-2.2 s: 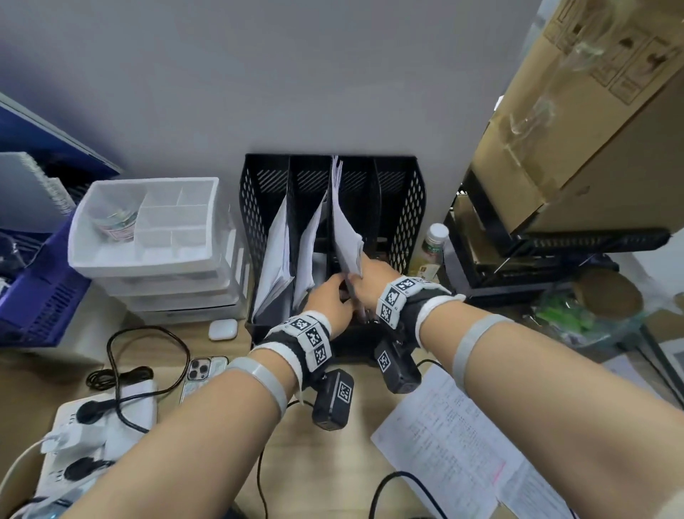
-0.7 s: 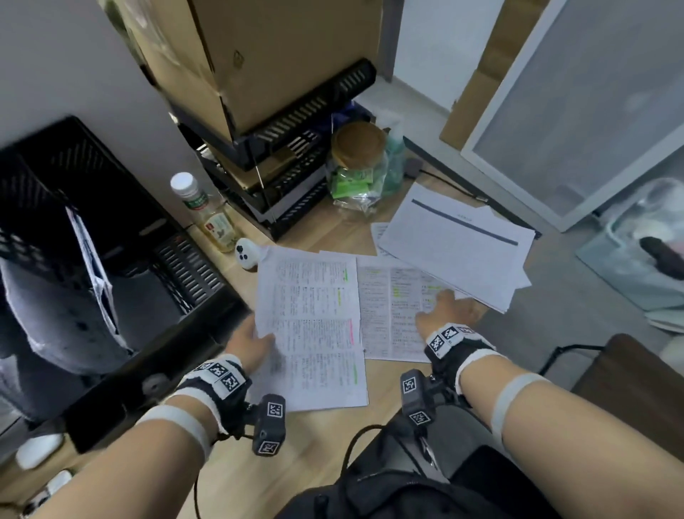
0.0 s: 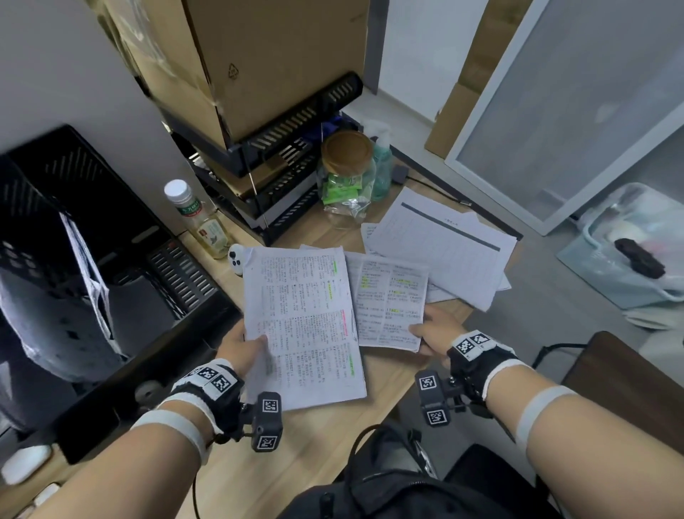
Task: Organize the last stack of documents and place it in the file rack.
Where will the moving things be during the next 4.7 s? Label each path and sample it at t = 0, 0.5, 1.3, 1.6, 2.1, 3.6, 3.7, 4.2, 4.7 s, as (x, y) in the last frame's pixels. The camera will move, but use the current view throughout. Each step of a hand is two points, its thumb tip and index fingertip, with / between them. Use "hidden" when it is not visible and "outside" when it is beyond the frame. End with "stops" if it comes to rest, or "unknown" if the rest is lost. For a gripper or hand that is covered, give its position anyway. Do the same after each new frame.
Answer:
stack of printed documents: (302, 324) (298, 323) (340, 319) (329, 319) (327, 316) (346, 321) (349, 321) (345, 321) (317, 319)
highlighted printed sheet: (387, 302) (422, 263) (340, 310) (327, 318) (326, 318) hidden hidden hidden hidden
sheet with printed table: (441, 246) (441, 246) (441, 246) (441, 246) (444, 240) (370, 317) (372, 318) (367, 320) (431, 291)
left hand: (262, 339)/(265, 321) (261, 340)/(264, 321) (319, 343)/(321, 335) (293, 355)/(304, 336) (291, 354)/(300, 337) (302, 330)/(304, 325) (309, 331)/(309, 328) (303, 338)/(300, 334) (287, 339)/(283, 333)
right hand: (413, 332)/(401, 315) (479, 306)/(474, 289) (382, 375)/(375, 383) (423, 312)/(422, 306) (381, 293)/(393, 288) (405, 319)/(431, 312) (398, 322)/(416, 322) (423, 306)/(420, 302) (475, 279)/(469, 284)

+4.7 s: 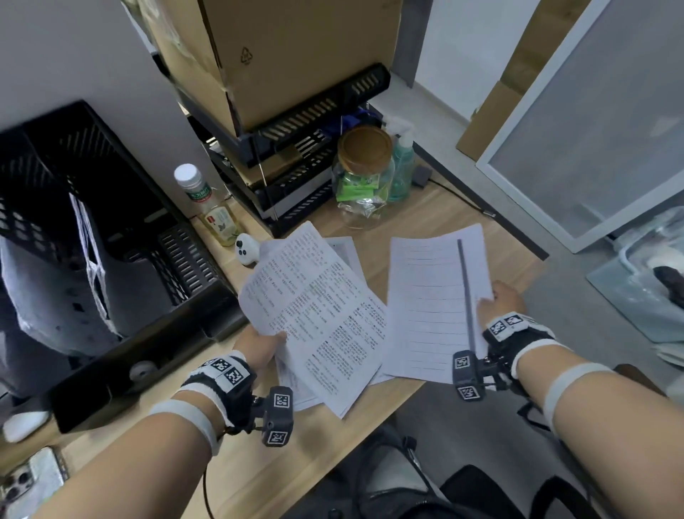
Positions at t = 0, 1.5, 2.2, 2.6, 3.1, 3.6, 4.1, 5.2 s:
stack of printed documents: (315, 321) (371, 312) (333, 245) (344, 262) (341, 274) (250, 243) (159, 209) (102, 159)
left hand: (284, 336)/(281, 329) (336, 320)/(309, 295) (300, 249)/(298, 241) (318, 251)/(307, 254) (309, 262)/(311, 255) (231, 265)/(231, 252) (163, 272)/(172, 244) (196, 276)/(112, 222)
right hand: (487, 299)/(480, 303) (423, 313)/(405, 288) (395, 250)/(382, 242) (390, 251)/(386, 247) (384, 262)/(380, 257) (312, 230)/(304, 221) (80, 271)/(143, 253) (97, 170)/(100, 149)

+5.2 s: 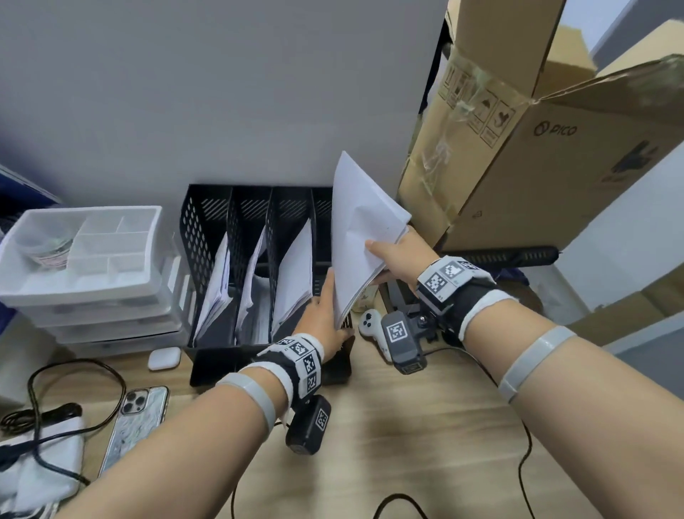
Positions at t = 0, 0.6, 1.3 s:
stack of printed documents: (360, 233) (332, 245) (324, 262)
left hand: (354, 330)/(329, 266) (345, 305)/(322, 263) (302, 314)/(300, 296)
right hand: (367, 244)/(369, 230) (336, 272)/(338, 261) (324, 261)/(341, 229)

